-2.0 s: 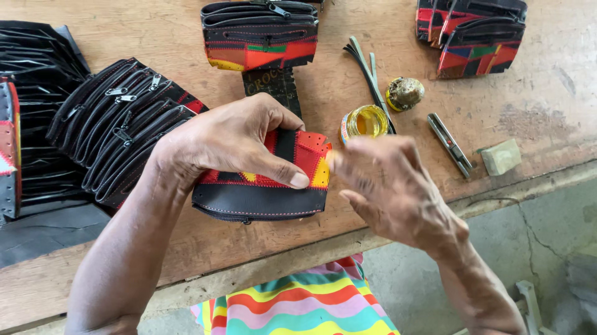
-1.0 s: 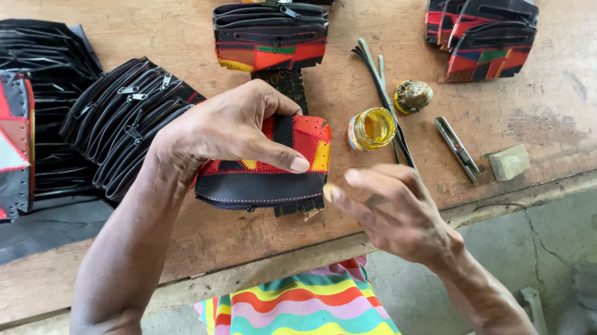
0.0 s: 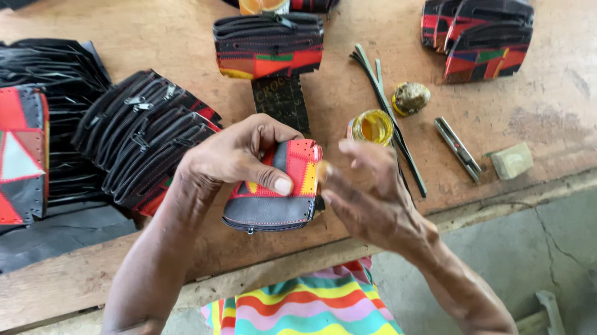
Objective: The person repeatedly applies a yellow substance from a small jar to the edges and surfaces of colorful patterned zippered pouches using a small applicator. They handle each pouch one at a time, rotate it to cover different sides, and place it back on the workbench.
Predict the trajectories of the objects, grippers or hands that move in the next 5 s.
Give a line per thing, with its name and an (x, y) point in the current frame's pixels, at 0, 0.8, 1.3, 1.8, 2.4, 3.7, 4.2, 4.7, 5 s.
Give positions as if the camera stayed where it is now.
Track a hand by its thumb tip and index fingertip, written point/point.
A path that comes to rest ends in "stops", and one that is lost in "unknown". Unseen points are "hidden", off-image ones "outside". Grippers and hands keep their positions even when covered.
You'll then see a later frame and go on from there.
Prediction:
colorful patchwork zippered pouch: (274, 186) (297, 146) (295, 139) (309, 153) (277, 177) (301, 192) (300, 194) (298, 189) (297, 188)
left hand: (288, 192)/(310, 170) (299, 150)/(311, 113) (291, 149)/(303, 104) (313, 149)/(279, 115) (277, 169)/(279, 139) (300, 182)/(312, 157) (300, 187)/(314, 162) (300, 178)/(311, 158) (298, 179)/(308, 159)
right hand: (326, 193)/(321, 172) (316, 199)/(334, 130) (337, 207)/(330, 140) (322, 168)/(383, 99) (383, 178)/(385, 131) (351, 240)/(359, 152) (343, 216)/(351, 161) (342, 189)/(352, 144) (323, 217)/(319, 195)

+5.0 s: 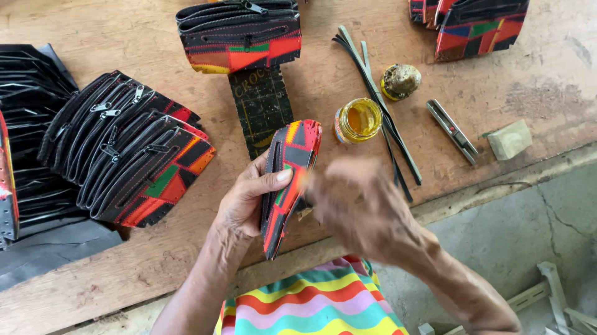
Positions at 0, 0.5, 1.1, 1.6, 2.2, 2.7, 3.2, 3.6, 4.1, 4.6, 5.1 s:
colorful patchwork zippered pouch: (288, 183) (283, 176) (287, 163) (289, 157) (290, 157) (289, 154) (284, 140) (280, 133) (284, 135) (291, 148) (292, 168)
left hand: (288, 175)/(298, 152) (281, 166)/(292, 144) (282, 171)/(295, 135) (286, 175)/(288, 134) (289, 177)/(291, 134) (289, 175)/(291, 131) (289, 158)/(286, 121) (286, 151)/(282, 117) (287, 154)/(286, 121) (288, 168)/(292, 125) (284, 179)/(289, 131)
right hand: (316, 213)/(308, 193) (314, 216)/(294, 188) (360, 160)/(360, 124) (390, 163)/(397, 127) (333, 240)/(328, 145) (329, 219)/(308, 197) (330, 210)/(302, 200) (330, 193)/(321, 158) (328, 207)/(308, 198) (329, 206)/(308, 194) (340, 172)/(337, 134)

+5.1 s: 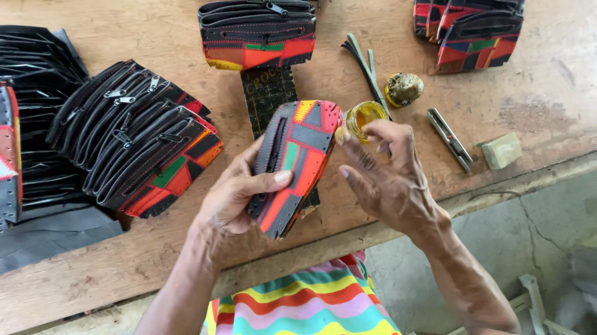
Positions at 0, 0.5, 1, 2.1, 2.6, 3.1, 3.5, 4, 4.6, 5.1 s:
colorful patchwork zippered pouch: (295, 167) (288, 174) (289, 173) (290, 150) (287, 139) (284, 134) (277, 126) (246, 140) (278, 185) (276, 202)
left hand: (288, 177)/(293, 132) (287, 185)/(285, 127) (286, 184)/(283, 124) (293, 163)/(286, 105) (293, 153)/(283, 98) (291, 144)/(279, 90) (285, 137)/(267, 80) (252, 150)/(236, 129) (278, 232)/(277, 197) (273, 245)/(273, 211)
right hand: (341, 174)/(341, 136) (363, 156)/(356, 126) (360, 171)/(363, 130) (337, 195)/(330, 174) (341, 201)/(320, 195) (337, 201)/(329, 162) (352, 209)/(312, 195) (375, 168)/(377, 126) (380, 176)/(389, 145) (350, 245)/(352, 147)

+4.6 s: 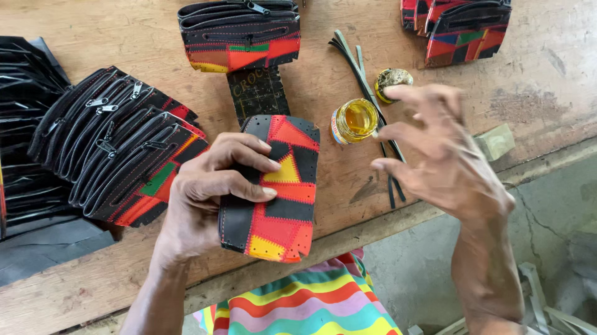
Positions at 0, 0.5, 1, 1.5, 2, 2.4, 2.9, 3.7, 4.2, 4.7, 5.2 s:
colorful patchwork zippered pouch: (270, 188) (269, 205) (268, 207) (267, 195) (269, 174) (267, 157) (264, 151) (229, 144) (236, 126) (240, 136) (256, 168)
left hand: (272, 235)/(269, 199) (267, 249)/(265, 215) (263, 257)/(265, 217) (266, 243)/(265, 204) (271, 224)/(268, 188) (274, 199)/(266, 172) (274, 191)/(265, 166) (240, 150)/(227, 130) (242, 156)/(240, 129) (251, 161)/(241, 130) (256, 187)/(261, 148)
right hand: (374, 173)/(382, 141) (345, 244)/(343, 146) (360, 245)/(344, 155) (342, 241)/(330, 163) (329, 236)/(320, 170) (328, 225)/(317, 212) (326, 224)/(321, 179) (351, 194)/(361, 142) (327, 206)/(341, 126) (329, 170)/(328, 130) (329, 201)/(333, 124)

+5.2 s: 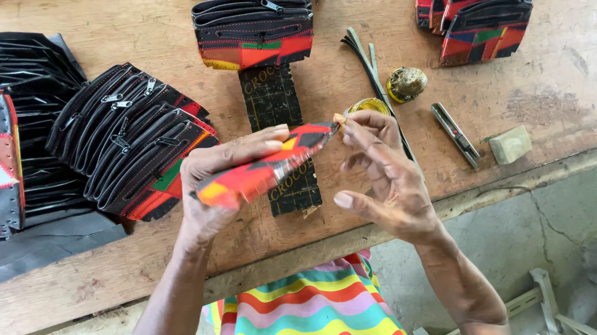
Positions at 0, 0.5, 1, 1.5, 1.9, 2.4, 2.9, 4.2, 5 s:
colorful patchwork zippered pouch: (266, 166) (266, 172) (244, 140) (259, 145) (270, 142) (278, 140) (281, 133) (280, 134) (259, 127)
left hand: (265, 185)/(271, 146) (274, 177)/(274, 145) (241, 166)/(234, 129) (259, 163)/(257, 136) (264, 157)/(266, 127) (275, 154)/(281, 129) (284, 142)/(284, 126) (281, 146)/(281, 123) (275, 156)/(271, 130)
right hand: (338, 201)/(343, 123) (417, 187)/(358, 130) (376, 164)/(377, 119) (381, 165)/(386, 130) (462, 179)/(536, 117) (321, 220)/(330, 136) (327, 188)/(321, 144) (331, 171)/(322, 138) (351, 172)/(355, 131)

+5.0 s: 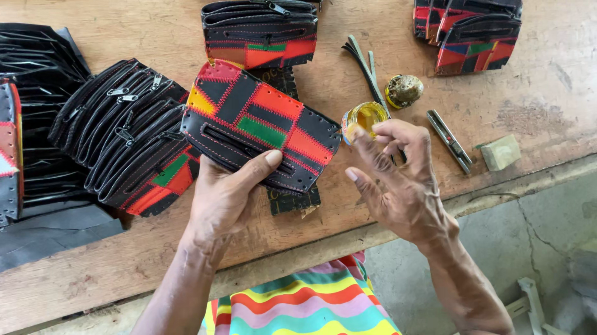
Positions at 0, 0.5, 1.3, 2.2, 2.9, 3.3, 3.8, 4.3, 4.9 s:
colorful patchwork zippered pouch: (260, 127) (256, 123) (255, 117) (250, 116) (246, 105) (233, 150) (211, 183) (211, 181) (208, 171)
left hand: (275, 156)/(271, 130) (273, 156)/(257, 123) (276, 147)/(263, 120) (273, 142)/(262, 121) (250, 140)/(248, 116) (222, 139)/(243, 129) (219, 131)/(219, 161) (222, 120)/(220, 160) (212, 120)/(213, 143)
right hand: (349, 174)/(354, 133) (341, 192)/(339, 152) (338, 181)/(327, 160) (337, 183)/(320, 160) (379, 154)/(376, 129) (369, 154)/(381, 130) (318, 250)/(316, 178) (319, 240)/(314, 177) (310, 228)/(292, 205)

